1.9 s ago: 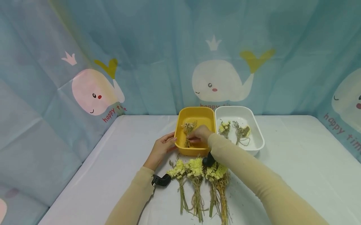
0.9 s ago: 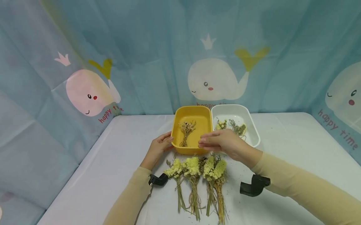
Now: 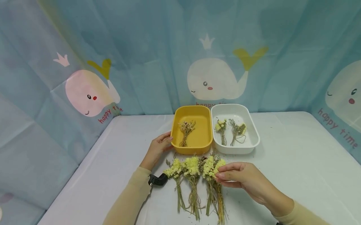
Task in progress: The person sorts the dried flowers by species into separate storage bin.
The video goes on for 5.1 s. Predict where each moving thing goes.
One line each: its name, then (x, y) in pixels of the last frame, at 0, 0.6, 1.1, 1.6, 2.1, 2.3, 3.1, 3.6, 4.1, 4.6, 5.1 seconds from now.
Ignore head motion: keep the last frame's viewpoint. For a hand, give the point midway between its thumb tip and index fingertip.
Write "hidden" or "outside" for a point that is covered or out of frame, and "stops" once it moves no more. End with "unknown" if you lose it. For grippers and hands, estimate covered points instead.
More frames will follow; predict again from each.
yellow dried flower bunch: (210, 180) (210, 180) (211, 180) (210, 179) (208, 180) (206, 180) (205, 178) (206, 178) (213, 178) (219, 171) (222, 161)
right hand: (214, 175) (214, 185) (210, 189) (210, 186) (209, 186) (207, 186) (202, 185) (201, 187) (208, 186) (215, 179) (217, 167)

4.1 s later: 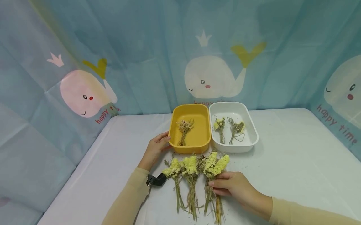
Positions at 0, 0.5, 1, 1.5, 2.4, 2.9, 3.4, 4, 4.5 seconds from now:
yellow dried flower bunch: (212, 177) (218, 170) (221, 160) (227, 153) (231, 137) (231, 128) (233, 122) (232, 123) (231, 125)
right hand: (206, 186) (214, 178) (215, 166) (220, 159) (224, 142) (226, 130) (228, 122) (226, 123) (226, 127)

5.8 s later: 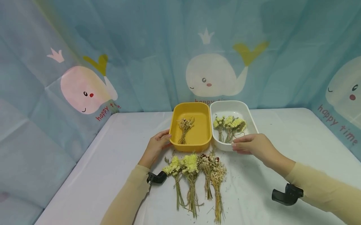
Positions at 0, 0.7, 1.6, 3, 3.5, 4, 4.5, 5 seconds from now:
long cream dried flower bunch with red buds: (217, 185) (217, 185) (217, 185) (221, 184) (227, 186) (233, 182) (235, 170) (238, 172)
right hand: (229, 145) (223, 182) (214, 191) (218, 192) (224, 193) (229, 190) (230, 177) (234, 178)

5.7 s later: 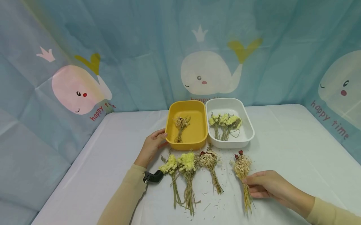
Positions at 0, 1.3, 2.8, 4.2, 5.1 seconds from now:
long cream dried flower bunch with red buds: (244, 179) (215, 149) (195, 123) (184, 126) (185, 129)
right hand: (240, 185) (212, 152) (190, 126) (180, 128) (181, 131)

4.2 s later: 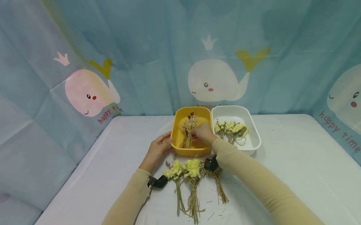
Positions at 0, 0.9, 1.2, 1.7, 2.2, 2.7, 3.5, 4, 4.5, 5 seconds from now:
short cream dried flower bunch with red buds: (217, 178) (217, 178) (217, 178) (217, 178) (217, 178) (217, 178) (215, 177) (211, 178) (209, 176) (213, 179)
right hand: (185, 133) (187, 136) (189, 139) (207, 155) (216, 165) (219, 178) (214, 181) (208, 183) (204, 181) (208, 184)

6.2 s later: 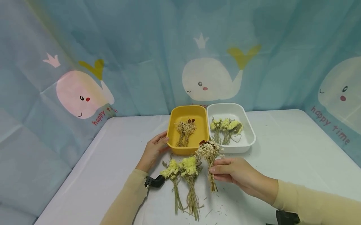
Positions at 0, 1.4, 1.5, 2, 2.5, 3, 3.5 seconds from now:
short cream dried flower bunch with red buds: (210, 162) (183, 127) (182, 128) (182, 133) stops
right hand: (207, 170) (179, 130) (178, 130) (177, 137) (179, 136) (190, 153) (194, 170)

